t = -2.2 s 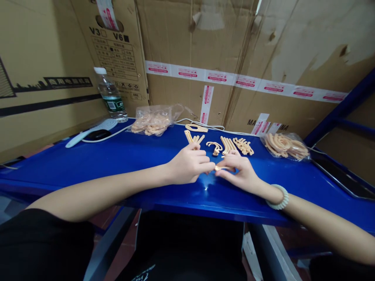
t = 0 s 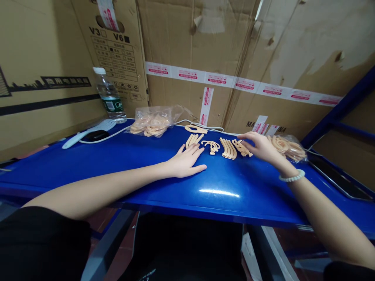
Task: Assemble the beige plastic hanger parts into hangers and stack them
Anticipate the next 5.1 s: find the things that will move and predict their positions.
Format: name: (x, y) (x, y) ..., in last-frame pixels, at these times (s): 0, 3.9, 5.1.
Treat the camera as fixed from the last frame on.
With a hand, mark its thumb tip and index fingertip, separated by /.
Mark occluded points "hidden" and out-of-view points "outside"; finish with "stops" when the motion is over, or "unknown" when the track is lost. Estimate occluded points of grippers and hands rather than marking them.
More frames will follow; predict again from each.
beige folding hanger: (196, 130) (205, 119) (218, 143)
right hand: (241, 142)/(236, 139) (205, 127)/(206, 125) (220, 152)/(218, 152)

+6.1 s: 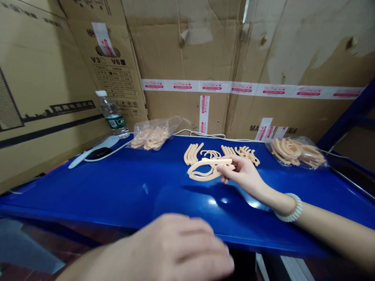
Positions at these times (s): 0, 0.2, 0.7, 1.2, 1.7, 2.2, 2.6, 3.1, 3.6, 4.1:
beige folding hanger: (208, 169) (208, 171) (205, 167) (201, 165) (203, 175) (192, 195) (190, 201) (187, 185) (194, 181) (195, 179)
beige hanger end piece: hidden hidden hidden hidden hidden (228, 171) (229, 195) (253, 133) (260, 151) hidden
left hand: outside/(236, 269) (205, 184)/(212, 160) (200, 158)/(198, 164) (191, 154)/(186, 161) (204, 179)/(198, 181) (205, 181)/(206, 187) (205, 183)/(202, 191) (203, 171)/(203, 174) (203, 166)/(202, 167) (200, 167)/(205, 161)
right hand: (216, 168)/(217, 165) (214, 168)/(217, 167) (215, 171)/(218, 172) (221, 157)/(225, 160) (213, 170)/(215, 168) (208, 177)/(208, 179) (213, 187)/(210, 193) (242, 147)/(240, 143) (256, 151)/(251, 148) (230, 161)/(220, 154)

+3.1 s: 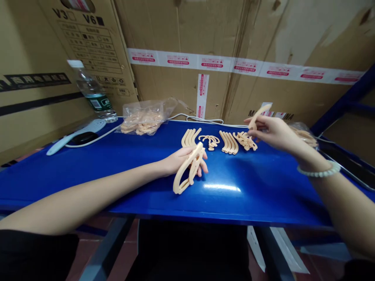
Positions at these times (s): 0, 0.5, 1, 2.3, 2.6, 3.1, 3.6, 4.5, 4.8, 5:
beige folding hanger: (189, 169) (196, 165) (198, 163) (197, 156) (195, 155) (195, 156) (195, 154) (201, 150) (202, 157) (200, 164)
beige hanger end piece: (258, 116) (259, 137) hidden (257, 141) stops
beige curved hanger arm: hidden hidden hidden (231, 147) (254, 131) (223, 138) (221, 138) stops
beige hanger end piece: hidden hidden hidden hidden hidden hidden hidden (226, 154) (226, 162) (228, 174)
left hand: (206, 154)/(205, 159) (206, 150)/(204, 151) (202, 151)/(207, 145) (197, 146)/(196, 155) (196, 146)/(194, 153) (199, 146)/(194, 154) (197, 150)/(197, 151) (200, 149)/(204, 139) (202, 157)/(208, 149) (205, 162)/(204, 157)
right hand: (244, 131)/(242, 127) (256, 137)/(250, 133) (233, 145)/(223, 138) (214, 164)/(217, 170) (233, 141)/(224, 138) (224, 146)/(217, 146) (223, 147)/(219, 147) (223, 150)/(219, 140) (217, 155)/(214, 160) (212, 163)/(212, 171)

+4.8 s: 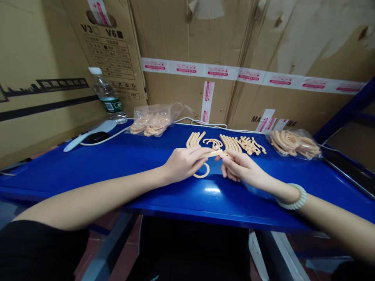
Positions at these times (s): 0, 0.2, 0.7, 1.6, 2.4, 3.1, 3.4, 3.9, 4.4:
beige folding hanger: (206, 159) (204, 165) (202, 169) (193, 165) (199, 163) (201, 159) (194, 157) (189, 147) (189, 143)
beige hanger end piece: (230, 164) (231, 175) (224, 169) (253, 142) (251, 144) (251, 144) (251, 144) (251, 144) hidden
beige hanger hook: hidden hidden hidden hidden (208, 153) (225, 155) (225, 156) (223, 168) (225, 149)
left hand: (206, 158)/(212, 151) (209, 164)/(208, 159) (213, 165)/(199, 170) (205, 145)/(201, 157) (205, 142)/(198, 149) (213, 169)/(215, 162) (213, 171)/(205, 170) (211, 170)/(204, 171) (188, 145)/(190, 146)
right hand: (221, 158)/(217, 162) (216, 164)/(215, 173) (215, 168)/(226, 180) (256, 139)/(248, 143) (211, 183)/(199, 173) (213, 172)/(215, 173) (211, 175)/(214, 174) (211, 175)/(211, 174) (223, 151)/(220, 150)

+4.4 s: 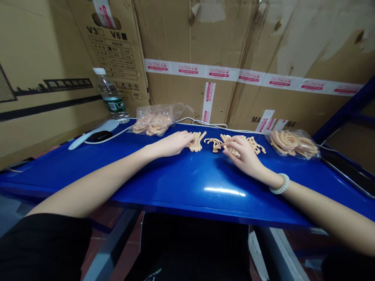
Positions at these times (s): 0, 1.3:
beige hanger hook: (226, 148) (214, 141)
left hand: (189, 144)/(192, 145) (202, 163)/(206, 146)
right hand: (224, 150)/(221, 149) (251, 150)/(247, 138)

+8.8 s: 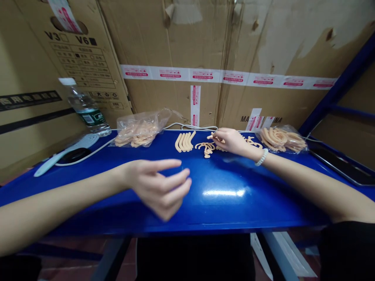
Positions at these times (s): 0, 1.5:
beige curved hanger arm: (216, 137) (218, 163)
right hand: (213, 139)/(215, 142) (214, 159)/(214, 156)

